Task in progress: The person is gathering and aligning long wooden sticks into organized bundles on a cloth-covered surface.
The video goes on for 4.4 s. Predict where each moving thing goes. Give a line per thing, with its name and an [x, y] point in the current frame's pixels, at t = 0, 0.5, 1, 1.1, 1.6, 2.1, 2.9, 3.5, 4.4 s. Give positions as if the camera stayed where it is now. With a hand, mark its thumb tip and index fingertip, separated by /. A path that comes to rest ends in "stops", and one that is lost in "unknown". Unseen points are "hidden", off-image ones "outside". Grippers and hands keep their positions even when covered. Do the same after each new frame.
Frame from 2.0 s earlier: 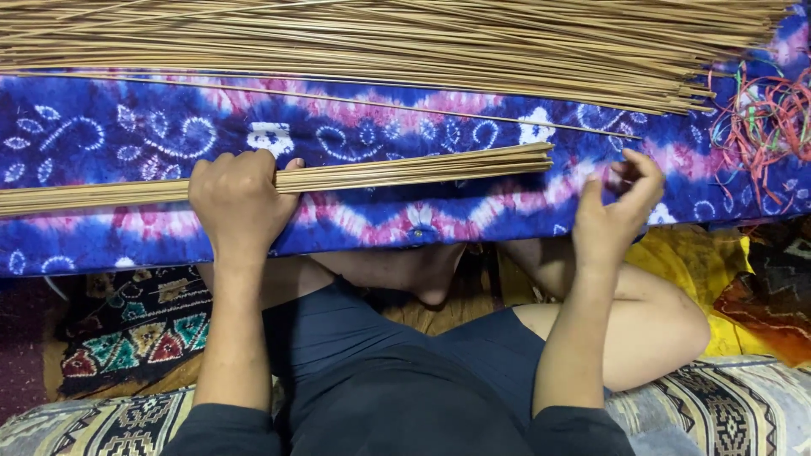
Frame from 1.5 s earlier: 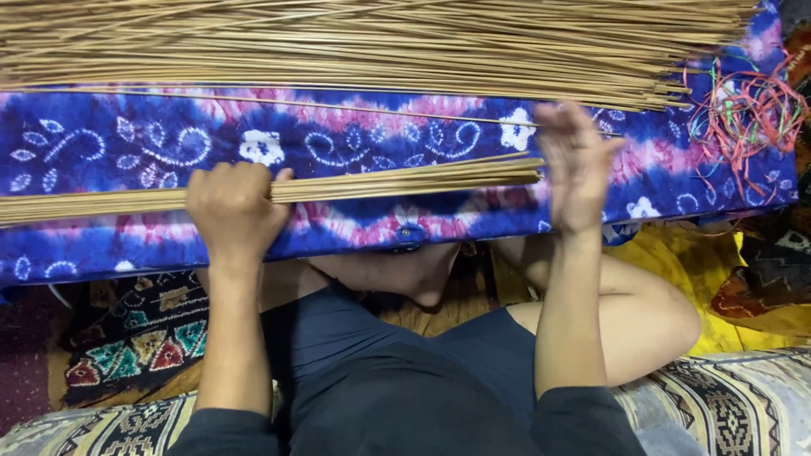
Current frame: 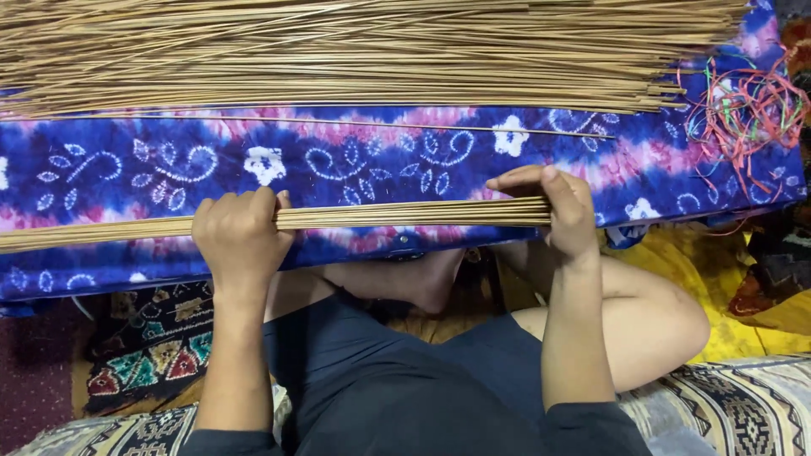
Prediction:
bundle of thin wooden sticks: [271, 220] [269, 212] [269, 213] [269, 213] [270, 217] [245, 223] stops
single thin wooden stick: [307, 120] [307, 120] [307, 120] [307, 120] [307, 120] [307, 120] [309, 156] [292, 206] [312, 237]
left hand: [277, 192]/[268, 221] [234, 181]/[225, 207] [320, 222]/[282, 204] [323, 223]/[283, 203] [327, 224]/[295, 201] [332, 193]/[309, 168] [330, 160]/[315, 158] [275, 212]/[263, 221] [292, 242]/[281, 260]
right hand: [554, 169]/[506, 181] [482, 202]/[497, 232] [512, 174]/[525, 198] [512, 180]/[520, 196] [500, 202]/[506, 178] [545, 157]/[529, 144] [530, 154]/[525, 153] [472, 191]/[474, 194] [448, 226]/[450, 223]

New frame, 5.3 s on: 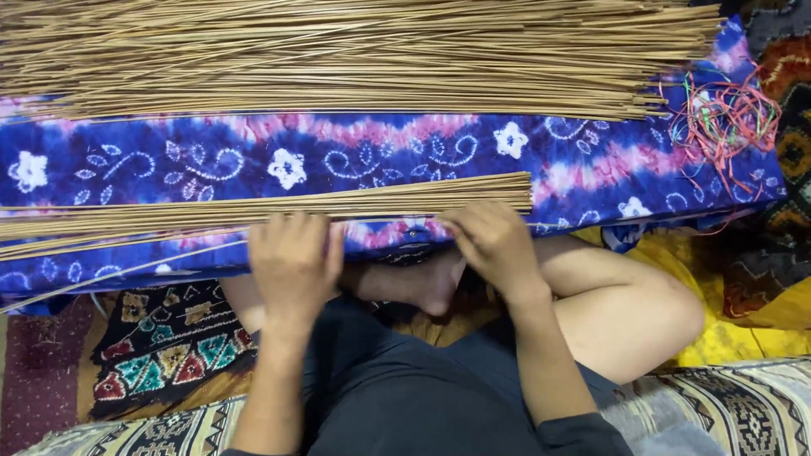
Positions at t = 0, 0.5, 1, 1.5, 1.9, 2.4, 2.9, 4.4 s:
single thin wooden stick: [317, 229] [356, 236] [329, 252] [303, 234] [331, 244] [291, 227] hidden hidden
left hand: [338, 223]/[325, 230] [378, 232]/[365, 237] [391, 233]/[382, 233] [356, 234]/[342, 241] [380, 242]/[376, 246] [341, 218]/[325, 229] [312, 217]/[302, 220] [318, 212]/[301, 223]
right hand: [444, 222]/[444, 222] [417, 225]/[416, 225] [409, 225]/[411, 226] [418, 226]/[426, 224] [405, 234]/[412, 235] [462, 200]/[462, 202] [477, 202]/[478, 199] [470, 197]/[475, 198]

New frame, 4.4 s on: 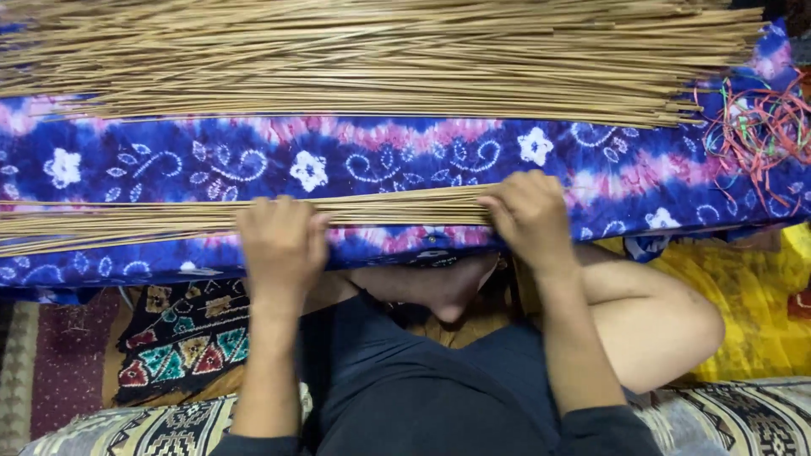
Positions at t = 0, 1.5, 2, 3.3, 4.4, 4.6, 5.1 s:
left hand: [326, 211]/[310, 222] [358, 220]/[315, 212] [359, 219]/[316, 204] [324, 172]/[304, 198] [286, 183]/[276, 202] [290, 185]/[280, 201] [288, 177]/[274, 200]
right hand: [481, 198]/[486, 199] [483, 231]/[497, 205] [487, 210]/[499, 194] [600, 166]/[565, 130] [545, 165]/[519, 190] [543, 168]/[513, 194] [517, 165]/[470, 178]

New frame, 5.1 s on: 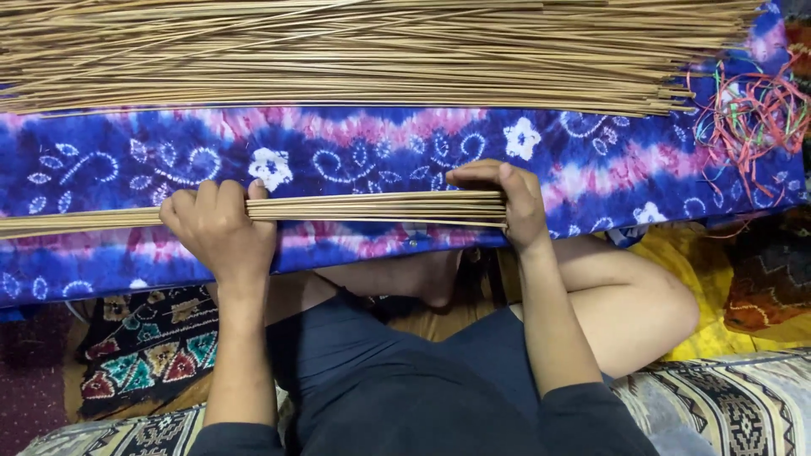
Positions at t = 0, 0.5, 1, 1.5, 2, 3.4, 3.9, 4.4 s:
bundle of thin wooden sticks: [247, 210] [228, 216] [235, 228] [257, 215] [270, 208] [273, 217] [275, 211] [266, 214]
left hand: [257, 179]/[243, 204] [252, 182]/[228, 207] [287, 204]/[275, 216] [316, 190]/[308, 207] [319, 174]/[316, 201] [314, 191]/[302, 212] [303, 186]/[297, 204] [301, 180]/[294, 206]
right hand: [506, 165]/[456, 176] [459, 220]/[448, 204] [471, 202]/[481, 192] [604, 159]/[523, 118] [556, 165]/[482, 155] [597, 136]/[524, 114] [539, 169]/[475, 167] [545, 164]/[467, 152]

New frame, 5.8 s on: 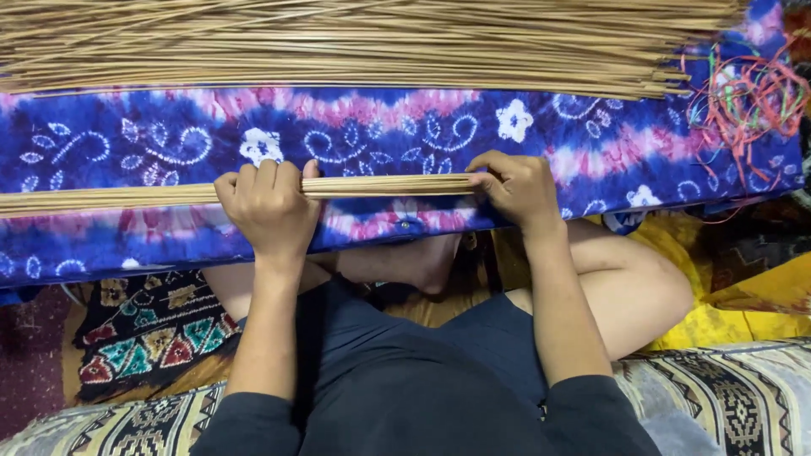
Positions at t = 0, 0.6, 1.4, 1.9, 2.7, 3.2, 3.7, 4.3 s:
bundle of thin wooden sticks: [253, 191] [279, 180] [282, 186] [279, 183] [270, 184] [258, 184] [267, 189] [268, 192]
left hand: [313, 151]/[293, 187] [435, 196]/[414, 193] [350, 162]/[342, 148] [345, 154]/[334, 182] [338, 145]/[325, 156] [356, 156]/[342, 171] [291, 183]/[273, 186] [282, 171]/[273, 187]
right hand: [464, 178]/[469, 176] [480, 150]/[494, 181] [493, 187]/[491, 183] [558, 153]/[515, 117] [503, 147]/[511, 124] [576, 134]/[563, 128] [582, 138]/[580, 131] [542, 119]/[480, 129]

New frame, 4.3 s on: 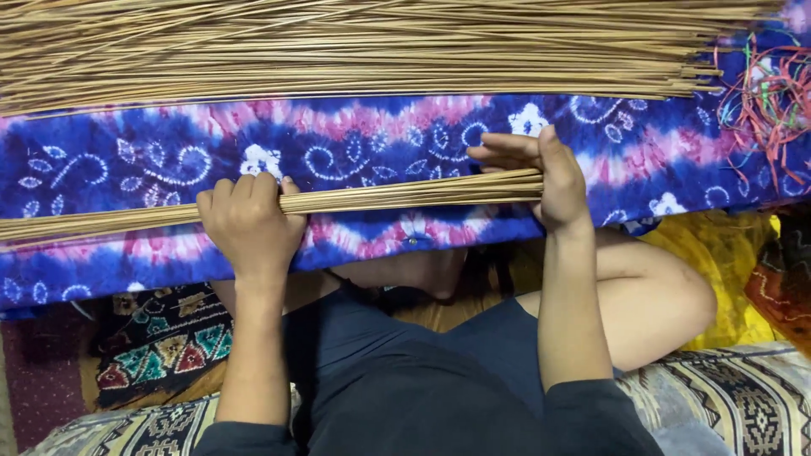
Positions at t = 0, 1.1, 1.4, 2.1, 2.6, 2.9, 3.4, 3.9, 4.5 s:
bundle of thin wooden sticks: [269, 205] [251, 215] [248, 216] [251, 204] [266, 202] [269, 193] [277, 189] stops
left hand: [282, 183]/[273, 201] [276, 178]/[265, 206] [295, 179]/[280, 209] [335, 197]/[300, 187] [330, 201]/[296, 187] [322, 189]/[293, 182] [320, 188]/[289, 184] [272, 180]/[273, 182] [265, 186]/[279, 181]
right hand: [555, 126]/[488, 135] [464, 172]/[472, 155] [447, 211]/[467, 180] [463, 185]/[487, 155] [612, 119]/[562, 91] [579, 138]/[525, 131] [567, 149]/[529, 122] [548, 149]/[511, 154] [518, 152]/[510, 155]

